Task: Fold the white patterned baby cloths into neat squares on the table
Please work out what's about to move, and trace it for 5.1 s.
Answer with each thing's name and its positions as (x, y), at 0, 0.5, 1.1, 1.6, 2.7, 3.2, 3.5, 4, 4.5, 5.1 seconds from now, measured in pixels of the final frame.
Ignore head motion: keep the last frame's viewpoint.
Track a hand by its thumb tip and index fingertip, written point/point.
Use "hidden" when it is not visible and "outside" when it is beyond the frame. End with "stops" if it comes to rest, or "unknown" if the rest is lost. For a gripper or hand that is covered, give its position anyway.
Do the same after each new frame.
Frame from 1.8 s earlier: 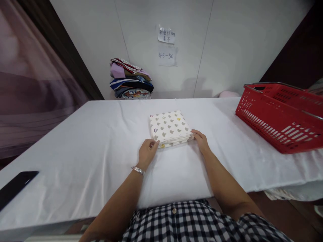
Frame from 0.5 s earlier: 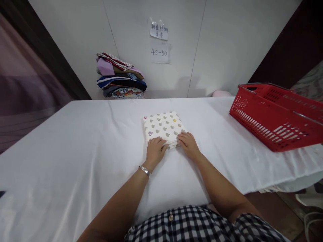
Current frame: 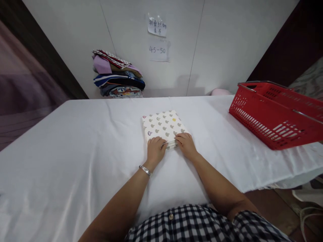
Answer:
left hand: (167, 143)/(167, 144) (167, 145)/(167, 145) (167, 144)/(167, 145) (170, 148)/(172, 140) (161, 136)/(158, 129) (161, 136)/(158, 130) (159, 122)/(153, 117) (158, 123)/(152, 118) (158, 123)/(152, 119) (150, 134)/(140, 130)
right hand: (177, 140)/(173, 139) (177, 142)/(173, 141) (178, 140)/(173, 140) (177, 143)/(171, 141) (167, 134)/(166, 129) (170, 124)/(171, 118) (170, 123)/(171, 118) (166, 117)/(169, 112) (170, 123)/(171, 117) (183, 137)/(181, 130)

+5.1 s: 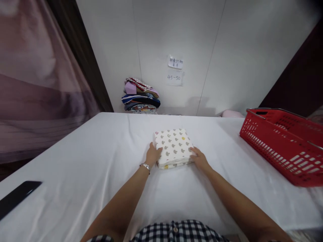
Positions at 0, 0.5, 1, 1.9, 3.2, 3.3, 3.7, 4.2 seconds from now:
left hand: (161, 148)/(153, 143) (160, 156)/(157, 150) (156, 147)/(157, 141) (159, 150)/(166, 142) (174, 140)/(171, 134) (174, 139)/(171, 134) (172, 140)/(170, 134) (159, 144)/(154, 143)
right hand: (192, 155)/(189, 148) (188, 151)/(185, 146) (181, 168)/(181, 156) (175, 159)/(175, 149) (181, 142)/(186, 137) (181, 143)/(186, 137) (183, 140)/(184, 139) (188, 145)/(190, 144)

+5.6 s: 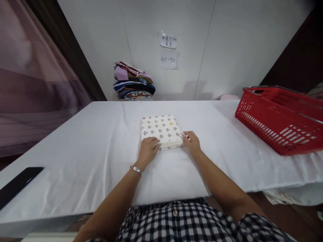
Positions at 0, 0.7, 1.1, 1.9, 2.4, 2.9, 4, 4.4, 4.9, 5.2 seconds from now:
white patterned baby cloth: (160, 130) (160, 130) (160, 130) (160, 131) (160, 131) (160, 131) (160, 131) (158, 131) (158, 131) (153, 129)
left hand: (159, 144)/(161, 142) (160, 142)/(162, 142) (161, 145)/(163, 144) (161, 144)/(162, 145) (163, 145)/(165, 144) (164, 146)/(165, 146) (160, 146)/(162, 144) (155, 149)/(158, 144) (155, 148)/(161, 145) (140, 143)/(144, 138)
right hand: (183, 137)/(182, 134) (176, 141)/(174, 141) (176, 143)/(174, 143) (177, 142)/(175, 143) (177, 141)/(175, 142) (175, 145)/(173, 144) (173, 147)/(170, 145) (171, 150)/(165, 148) (174, 127)/(176, 121) (169, 140)/(172, 128)

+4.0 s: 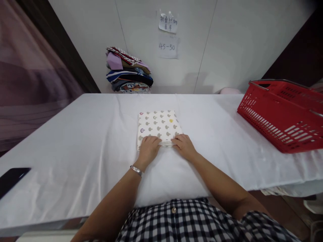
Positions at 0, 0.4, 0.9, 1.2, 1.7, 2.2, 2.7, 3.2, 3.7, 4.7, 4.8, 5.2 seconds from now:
white patterned baby cloth: (159, 128) (157, 127) (156, 127) (151, 125) (152, 126) (152, 127) (154, 127) (151, 127) (153, 128) (159, 131) stops
left hand: (159, 144)/(161, 141) (154, 147)/(157, 142) (154, 146)/(160, 142) (137, 140)/(142, 135) (145, 139)/(141, 135) (143, 140)/(140, 135) (143, 141)/(140, 136) (143, 141)/(141, 136) (143, 142)/(142, 136) (140, 140)/(138, 134) (140, 140)/(138, 135) (140, 147)/(137, 149)
right hand: (173, 145)/(169, 142) (171, 147)/(165, 146) (174, 123)/(176, 117) (169, 137)/(172, 124) (178, 124)/(177, 118) (180, 123)/(174, 118) (182, 124)/(177, 120) (160, 116)/(157, 105) (153, 125)/(153, 119) (177, 127)/(178, 121) (180, 131)/(182, 125) (160, 147)/(157, 138)

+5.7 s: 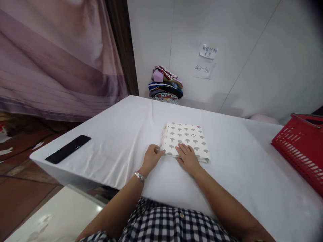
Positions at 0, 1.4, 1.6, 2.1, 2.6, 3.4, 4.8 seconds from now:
right hand: (178, 157)/(175, 147) (174, 130)/(172, 127) (171, 124)/(169, 122) (166, 126)/(168, 126) (167, 124)/(168, 125) (163, 131)/(165, 124) (172, 131)/(173, 127)

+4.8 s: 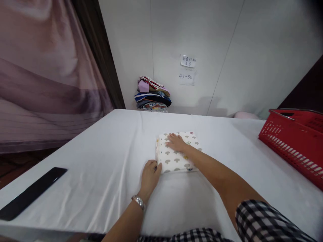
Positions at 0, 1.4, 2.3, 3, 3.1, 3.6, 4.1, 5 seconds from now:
white patterned baby cloth: (178, 151) (189, 148) (189, 148) (193, 147) (193, 147) (192, 147) (189, 146) (185, 145)
left hand: (160, 163)/(159, 170) (163, 149)/(164, 143) (164, 151)/(167, 147) (170, 145)/(169, 141) (168, 142)/(168, 136) (169, 136)/(173, 134) (163, 140)/(166, 138) (167, 157)/(170, 151)
right hand: (166, 143)/(166, 138) (193, 174)/(188, 165) (197, 173)/(189, 167) (190, 171)/(187, 160) (188, 174)/(185, 161) (188, 172)/(185, 161) (197, 169)/(190, 162) (194, 160)/(188, 157)

